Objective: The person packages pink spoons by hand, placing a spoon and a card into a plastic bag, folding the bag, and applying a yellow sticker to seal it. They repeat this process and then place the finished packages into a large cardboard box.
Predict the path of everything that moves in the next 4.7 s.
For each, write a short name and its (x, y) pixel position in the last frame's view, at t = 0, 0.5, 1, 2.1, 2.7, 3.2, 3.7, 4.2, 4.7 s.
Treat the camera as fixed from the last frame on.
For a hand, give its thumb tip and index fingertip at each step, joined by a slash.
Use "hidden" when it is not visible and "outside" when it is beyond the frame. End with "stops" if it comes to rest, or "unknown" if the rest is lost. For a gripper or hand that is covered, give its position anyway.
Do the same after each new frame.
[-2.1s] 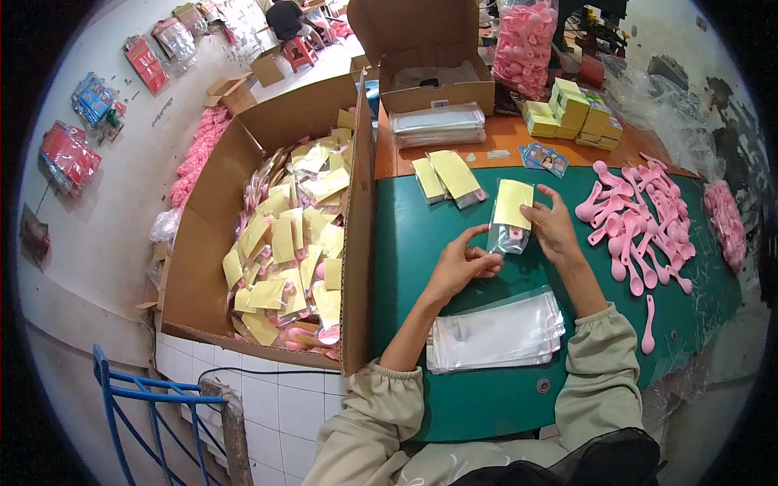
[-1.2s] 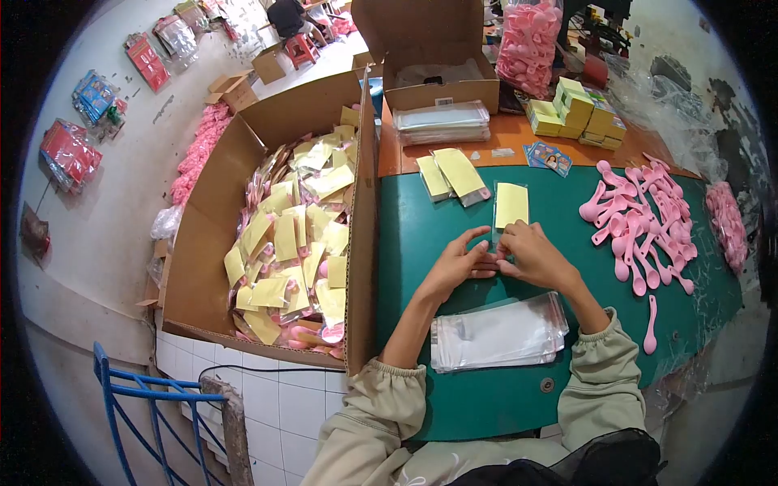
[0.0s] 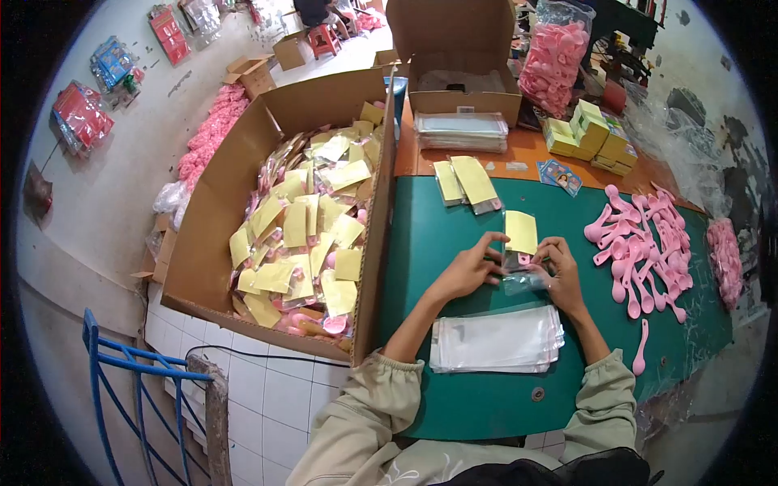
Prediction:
bagged pink spoon with yellow-backed card: (520, 241) (530, 231) (529, 232) (520, 206) stops
pink plastic spoon: hidden hidden hidden (611, 245) (558, 250) (546, 258) (540, 270) (542, 255) (533, 277)
clear plastic bag: hidden hidden hidden (505, 334) (500, 285) (509, 285) (513, 287) (513, 284) (515, 292)
left hand: (502, 262)/(508, 251) (509, 266)/(503, 261) (507, 260)/(499, 255) (531, 318)/(528, 306) (518, 266)/(518, 264) (521, 273)/(519, 268) (519, 276)/(519, 266) (518, 269)/(516, 257) (526, 274)/(527, 260)
right hand: (530, 267)/(537, 261) (536, 258)/(535, 261) (539, 255)/(543, 255) (611, 245)/(609, 226) (568, 265)/(556, 242) (564, 267)/(552, 250) (564, 274)/(547, 261) (565, 262)/(554, 248) (558, 279)/(539, 269)

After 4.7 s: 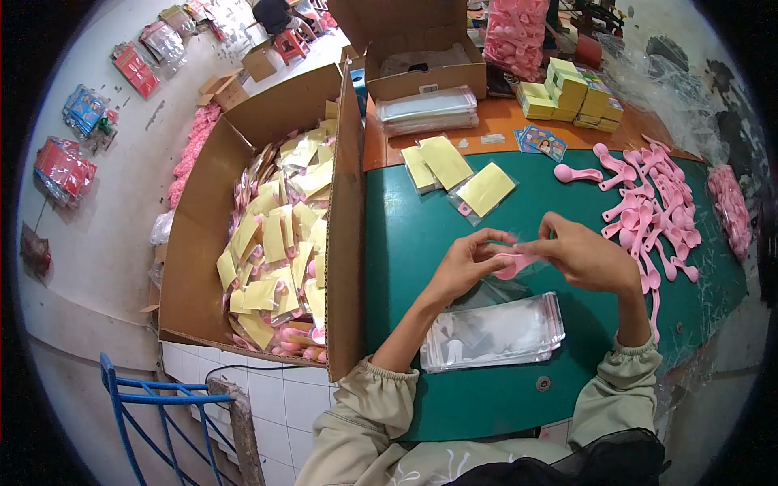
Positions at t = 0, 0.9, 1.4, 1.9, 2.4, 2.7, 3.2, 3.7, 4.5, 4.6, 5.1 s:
pink plastic spoon: (518, 261) (478, 217) (467, 214) (460, 229) (472, 230) (479, 238) (480, 238) (487, 241) (493, 247) (494, 255) (510, 213)
clear plastic bag: (502, 278) (480, 214) (470, 211) (466, 227) (479, 229) (484, 234) (486, 235) (492, 235) (495, 238) (497, 244) (515, 197)
picture card with yellow back: hidden hidden (550, 144) (537, 172) (554, 189) (547, 206) (555, 202) (550, 214) (498, 227) (497, 231) (516, 190)
left hand: (510, 258)/(511, 241) (477, 172)/(494, 179) (464, 169)/(481, 177) (474, 187)/(486, 197) (489, 190)/(498, 200) (501, 203)/(506, 214) (501, 197)/(507, 211) (508, 203)/(511, 213) (516, 208)/(517, 204) (521, 209)/(516, 198) (489, 205)/(485, 169)
right hand: (548, 260)/(524, 252) (531, 173)/(503, 161) (560, 148)/(563, 136) (558, 159)/(544, 137) (581, 173)/(570, 154) (570, 186)/(560, 167) (575, 185)/(570, 173) (565, 199)/(567, 183) (535, 217)/(543, 208) (527, 212)/(537, 203) (550, 187)/(558, 184)

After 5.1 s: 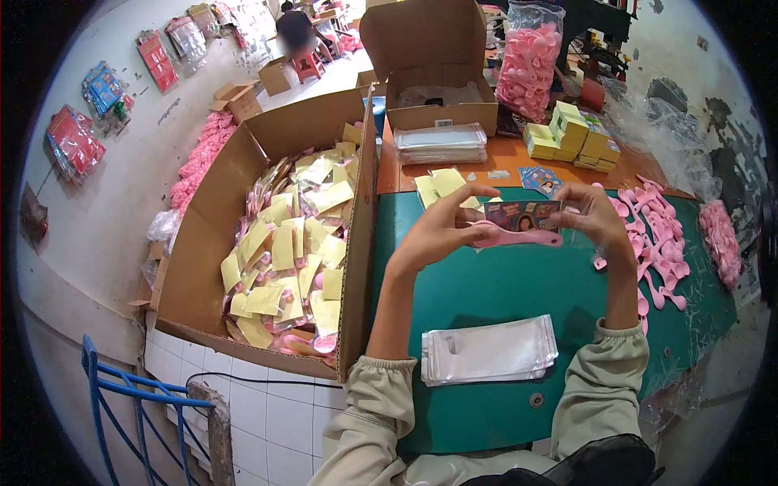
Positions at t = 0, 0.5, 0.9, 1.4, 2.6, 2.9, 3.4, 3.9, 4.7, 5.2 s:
pink plastic spoon: (515, 237) (524, 239) (505, 255) (481, 262) (493, 270) (498, 268) (514, 271) stops
clear plastic bag: (520, 224) (526, 226) (504, 249) (480, 256) (490, 265) (495, 265) (505, 266) (500, 265) stops
picture card with yellow back: (521, 217) (520, 219) (501, 232) (485, 242) (492, 254) (495, 255) (502, 260) (499, 260) stops
left hand: (498, 228)/(495, 198) (502, 240)/(505, 203) (486, 252)/(472, 235) (462, 288)/(459, 260) (476, 283)/(486, 272) (479, 282)/(493, 275) (492, 292)/(487, 287) (490, 290)/(485, 283) (492, 296)/(481, 292) (490, 297)/(484, 275)
right hand: (550, 216)/(557, 214) (544, 226)/(557, 220) (525, 260)/(520, 241) (476, 302)/(480, 292) (678, 252)/(678, 237) (518, 303)/(523, 275) (533, 292)/(537, 280) (525, 294)/(525, 289) (522, 285)/(527, 284) (520, 287)/(519, 274)

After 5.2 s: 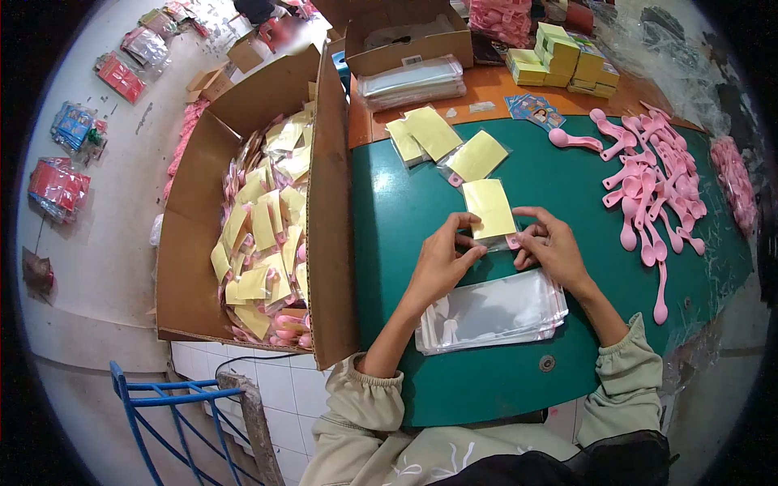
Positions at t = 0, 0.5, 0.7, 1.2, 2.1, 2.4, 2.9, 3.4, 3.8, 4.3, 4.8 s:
clear plastic bag: (491, 215) (427, 160) stops
picture card with yellow back: (489, 209) (428, 154) stops
pink plastic spoon: (574, 141) (573, 142) (597, 167) (584, 210) (506, 209) (508, 189) (433, 242) (433, 242) (440, 246) (461, 233) (468, 233)
clear plastic bag: hidden (490, 308) (490, 308) (492, 307) (478, 257) (485, 227) (440, 242) (440, 242) (444, 248) (444, 245) (468, 234)
picture card with yellow back: hidden hidden hidden hidden hidden hidden (533, 109) (550, 120) (565, 116) (416, 190) (425, 186)
left hand: (483, 250)/(474, 224) (498, 254)/(485, 221) (526, 295)/(518, 272) (512, 277)/(512, 272) (486, 235)/(484, 215) (483, 174)/(495, 182) (426, 134)/(451, 147) (432, 220)/(420, 198) (445, 239)/(443, 197) (469, 208)/(478, 180) (481, 224)/(482, 226)
right hand: (518, 235)/(515, 219) (594, 152)/(587, 138) (617, 170)/(618, 171) (605, 176)/(609, 165) (516, 177)/(532, 163) (530, 154)/(545, 144) (533, 97)/(539, 96) (565, 127)/(571, 119) (583, 135)/(575, 124) (479, 249)/(465, 227) (471, 241)/(467, 223)

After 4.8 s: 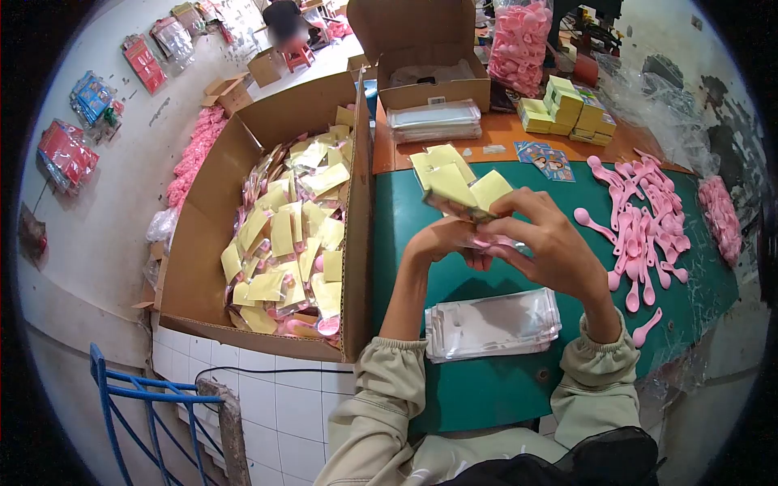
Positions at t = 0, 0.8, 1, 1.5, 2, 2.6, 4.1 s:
pink plastic spoon: (492, 243) (510, 202) (499, 196) (490, 233) (489, 265) (511, 229) (515, 231)
clear plastic bag: (491, 245) (517, 208) (506, 194) (495, 227) (509, 254) (519, 217) (523, 221)
picture card with yellow back: (459, 205) (558, 135) (567, 162) (561, 177) (531, 238) (518, 208) (524, 210)
left hand: (495, 244)/(495, 247) (507, 192)/(517, 190) (497, 179)/(508, 173) (503, 192)/(511, 196) (515, 239)/(525, 210) (493, 230)/(497, 172) (504, 240)/(498, 218)
right hand: (492, 251)/(492, 236) (575, 166)/(580, 146) (582, 162)/(583, 137) (585, 174)/(580, 154) (546, 239)/(552, 218) (543, 214)/(549, 201) (512, 267)/(515, 259)

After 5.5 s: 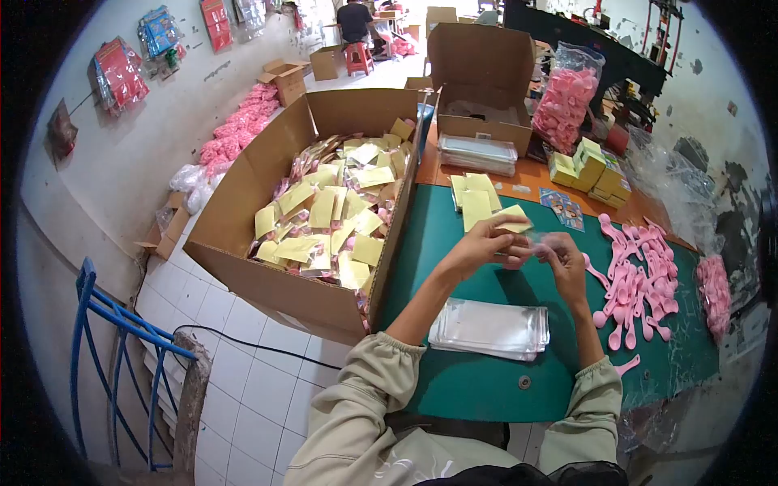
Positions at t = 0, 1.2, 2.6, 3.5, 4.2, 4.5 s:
clear plastic bag: (477, 211) (477, 211) (481, 201) (448, 185) stops
picture card with yellow back: (477, 209) (477, 209) (480, 199) (448, 181) stops
clear plastic bag: (518, 231) (507, 251) (497, 216) (463, 193) stops
picture card with yellow back: (512, 220) (506, 246) (498, 212) (464, 190) stops
pink plastic spoon: (596, 271) (596, 271) (596, 271) (575, 249) (552, 268) (552, 268)
clear plastic bag: hidden (489, 329) (489, 329) (492, 325) (495, 306) (496, 309)
left hand: (518, 235)/(526, 225) (498, 270)/(490, 268) (503, 254)/(506, 232) (518, 299)/(517, 294) (510, 273)/(508, 273) (516, 279)/(514, 275)
right hand: (542, 251)/(544, 246) (523, 269)/(521, 274) (559, 267)/(556, 253) (589, 258)/(589, 247) (573, 261)/(572, 263) (572, 263)/(582, 256)

